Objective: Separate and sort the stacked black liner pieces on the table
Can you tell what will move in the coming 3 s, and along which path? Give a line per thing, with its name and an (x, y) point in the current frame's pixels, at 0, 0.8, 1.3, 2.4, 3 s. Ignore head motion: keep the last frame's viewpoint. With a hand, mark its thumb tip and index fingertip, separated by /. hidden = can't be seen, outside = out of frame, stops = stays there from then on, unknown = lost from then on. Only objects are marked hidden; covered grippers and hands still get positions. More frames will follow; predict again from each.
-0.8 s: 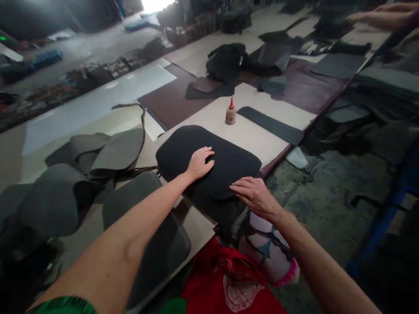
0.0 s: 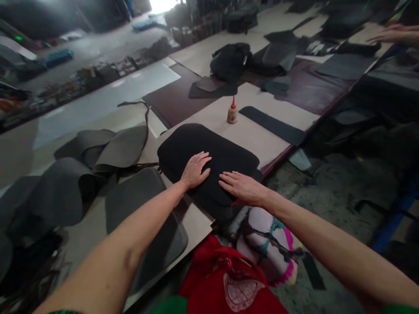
left hand: (209, 169)/(212, 159) (201, 164)/(203, 149) (200, 174)/(199, 144) (201, 171)/(204, 150) (199, 167)/(208, 159)
right hand: (233, 204)/(219, 184) (223, 163)/(223, 150) (218, 151)/(217, 144) (229, 143)/(227, 145) (231, 152)/(226, 154)

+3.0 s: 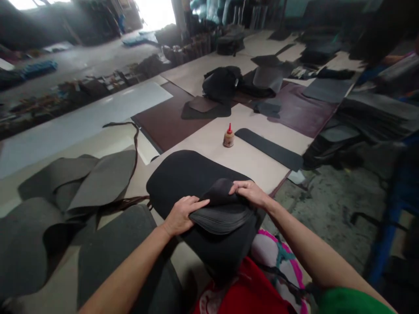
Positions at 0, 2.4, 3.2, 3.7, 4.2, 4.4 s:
stack of black liner pieces: (204, 202) (198, 191) (203, 203) stops
right hand: (235, 193)/(230, 195) (231, 198)/(235, 201) (244, 218)/(236, 213) (237, 202)/(236, 202) (242, 202)/(240, 203) (242, 212)/(235, 213)

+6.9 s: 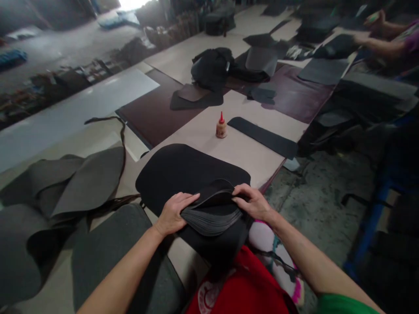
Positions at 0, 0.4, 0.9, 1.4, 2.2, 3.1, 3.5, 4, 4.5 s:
right hand: (234, 199)/(232, 199) (237, 211)/(230, 210) (236, 212)/(231, 211) (231, 200)/(229, 198) (237, 212)/(231, 212) (235, 215)/(231, 210) (236, 215)/(231, 211) (236, 215)/(231, 213) (235, 211)/(232, 212)

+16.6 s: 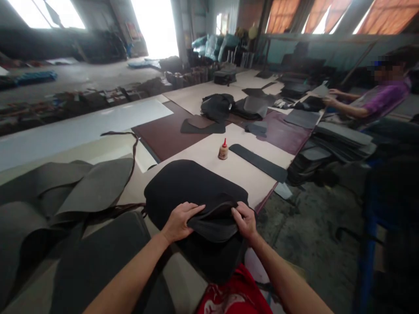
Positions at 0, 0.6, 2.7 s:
stack of black liner pieces: (198, 212) (205, 206) (200, 191)
left hand: (196, 221)/(204, 206) (201, 226)/(203, 209) (205, 213)/(208, 198)
right hand: (233, 209)/(237, 222) (233, 211)/(236, 221) (242, 205)/(235, 204)

